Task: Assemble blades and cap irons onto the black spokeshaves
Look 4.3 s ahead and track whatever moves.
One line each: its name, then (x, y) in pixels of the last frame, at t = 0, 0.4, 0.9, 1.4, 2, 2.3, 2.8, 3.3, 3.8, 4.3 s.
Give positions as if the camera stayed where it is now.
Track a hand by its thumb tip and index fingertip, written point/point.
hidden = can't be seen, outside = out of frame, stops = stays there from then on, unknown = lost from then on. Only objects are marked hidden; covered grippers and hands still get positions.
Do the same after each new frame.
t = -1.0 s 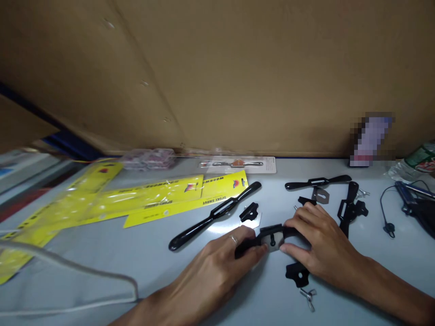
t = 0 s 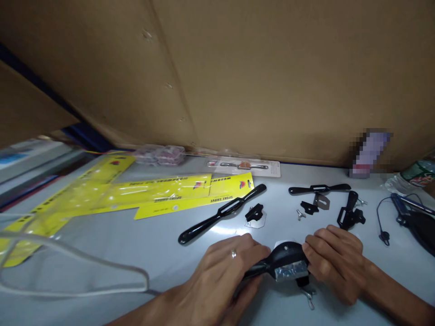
black spokeshave body: (287, 260) (291, 265) (293, 272) (293, 271) (290, 266) (286, 254) (282, 236) (277, 239) (277, 238) (279, 241)
slotted steel blade: (291, 270) (294, 277) (296, 285) (297, 285) (294, 277) (288, 264) (281, 242) (279, 248) (278, 245) (283, 249)
black cap iron: (302, 282) (302, 282) (302, 282) (302, 282) (302, 282) (302, 282) (302, 282) (302, 282) (302, 282) (299, 272)
left hand: (252, 264)/(271, 260) (244, 273)/(269, 262) (245, 281)/(275, 275) (244, 281)/(274, 275) (242, 275)/(265, 259) (253, 260)/(267, 244) (266, 241)/(261, 246) (270, 256)/(274, 251) (269, 252)/(276, 252) (264, 254)/(281, 252)
right hand: (308, 252)/(305, 262) (313, 260)/(307, 267) (317, 263)/(312, 278) (314, 261)/(314, 280) (313, 259)/(305, 263) (314, 242)/(303, 253) (287, 238)/(294, 242) (287, 250)/(294, 245) (285, 246)/(295, 240) (308, 275)/(304, 272)

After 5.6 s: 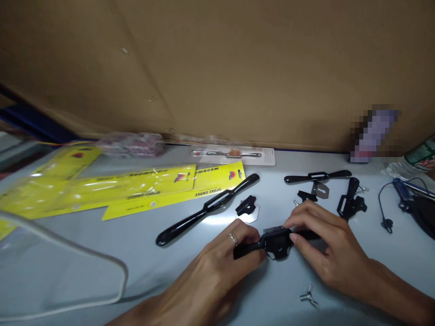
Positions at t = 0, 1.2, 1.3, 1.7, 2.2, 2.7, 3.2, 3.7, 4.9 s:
left hand: (233, 262)/(267, 263) (255, 253)/(267, 252) (257, 249)/(262, 252) (256, 257)/(264, 257) (255, 255)/(256, 254) (255, 251)/(255, 252) (258, 252)/(253, 253) (257, 250)/(259, 253) (257, 252)/(252, 253)
right hand: (295, 232)/(285, 236) (284, 259)/(271, 241) (285, 260)/(271, 242) (285, 255)/(272, 242) (285, 256)/(271, 243) (284, 257)/(270, 243) (284, 255)/(274, 239) (284, 253)/(277, 247) (281, 252)/(276, 246)

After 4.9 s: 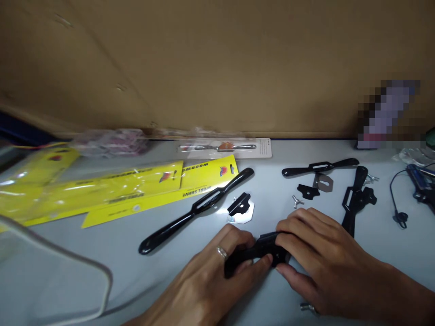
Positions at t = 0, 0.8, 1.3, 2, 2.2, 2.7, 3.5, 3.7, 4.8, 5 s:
black spokeshave body: (271, 244) (275, 239) (277, 240) (277, 241) (276, 241) (277, 240) (276, 241) (277, 239) stops
black cap iron: (277, 254) (278, 248) (280, 250) (280, 249) (280, 249) (281, 248) (280, 250) (281, 247) stops
silver wing screw: (308, 307) (313, 303) (318, 304) (315, 299) (312, 296) (308, 298) (293, 264) (288, 272) (310, 265) (313, 264)
left hand: (253, 255)/(249, 255) (223, 273)/(276, 258) (225, 277)/(279, 260) (225, 271)/(278, 259) (224, 272)/(278, 260) (226, 274)/(279, 260) (235, 274)/(280, 263) (234, 276)/(281, 263) (234, 269)/(280, 260) (238, 265)/(280, 261)
right hand: (279, 258)/(274, 250) (320, 304)/(313, 300) (325, 296)/(309, 278) (324, 297)/(321, 301) (321, 297)/(311, 294) (314, 293)/(303, 294) (307, 255)/(286, 260) (303, 262)/(285, 267) (315, 264)/(312, 266) (321, 260)/(314, 264)

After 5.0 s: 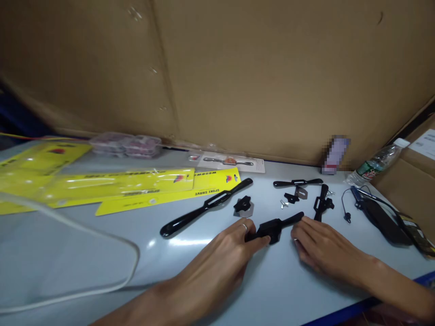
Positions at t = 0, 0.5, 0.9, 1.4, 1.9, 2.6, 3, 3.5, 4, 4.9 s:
silver wing screw: (295, 240) (294, 233) (291, 232) (288, 231) (284, 230) (290, 242) (287, 235) (288, 236) (273, 238) (273, 237)
left hand: (238, 251)/(271, 246) (235, 253)/(271, 245) (241, 246)/(271, 249) (247, 243)/(272, 249) (239, 250)/(273, 246) (240, 249)/(274, 246) (244, 244)/(273, 247) (243, 246)/(272, 247) (240, 254)/(273, 250) (241, 256)/(268, 253)
right hand: (300, 239)/(295, 245) (293, 235)/(289, 239) (287, 229)/(279, 217) (285, 233)/(283, 235) (289, 230)/(282, 232) (295, 246)/(283, 237) (294, 241)/(286, 236) (290, 235)/(286, 239) (277, 234)/(272, 242) (281, 243)/(278, 245)

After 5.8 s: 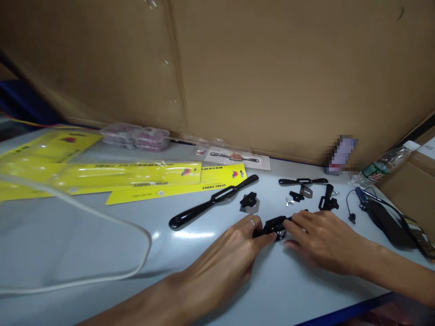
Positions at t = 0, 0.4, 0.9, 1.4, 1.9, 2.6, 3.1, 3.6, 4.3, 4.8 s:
left hand: (246, 251)/(276, 247) (246, 249)/(277, 246) (248, 249)/(276, 249) (246, 250)/(276, 249) (249, 250)/(279, 248) (254, 237)/(281, 237) (254, 234)/(265, 228) (258, 234)/(258, 228) unknown
right hand: (287, 235)/(290, 234) (283, 226)/(293, 244) (285, 233)/(287, 241) (289, 234)/(284, 230) (281, 232)/(287, 242) (288, 228)/(293, 240) (282, 233)/(283, 238) (275, 237)/(277, 242) (351, 246)/(364, 278) (389, 262)/(376, 272)

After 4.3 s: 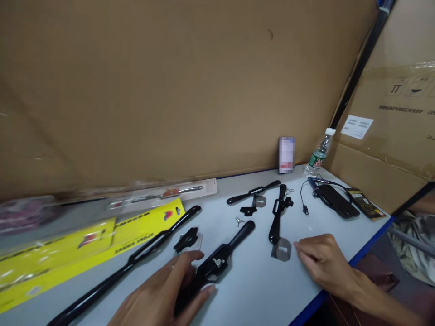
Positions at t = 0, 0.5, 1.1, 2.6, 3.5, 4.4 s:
black spokeshave body: hidden hidden (211, 259) (210, 248) (212, 252) (212, 252)
black cap iron: hidden hidden (211, 262) (210, 253) hidden hidden
right hand: (299, 243)/(313, 270) (329, 244)/(321, 259) (282, 227)/(275, 240) (243, 236)/(230, 240) (244, 233)/(238, 248) (242, 234)/(236, 246)

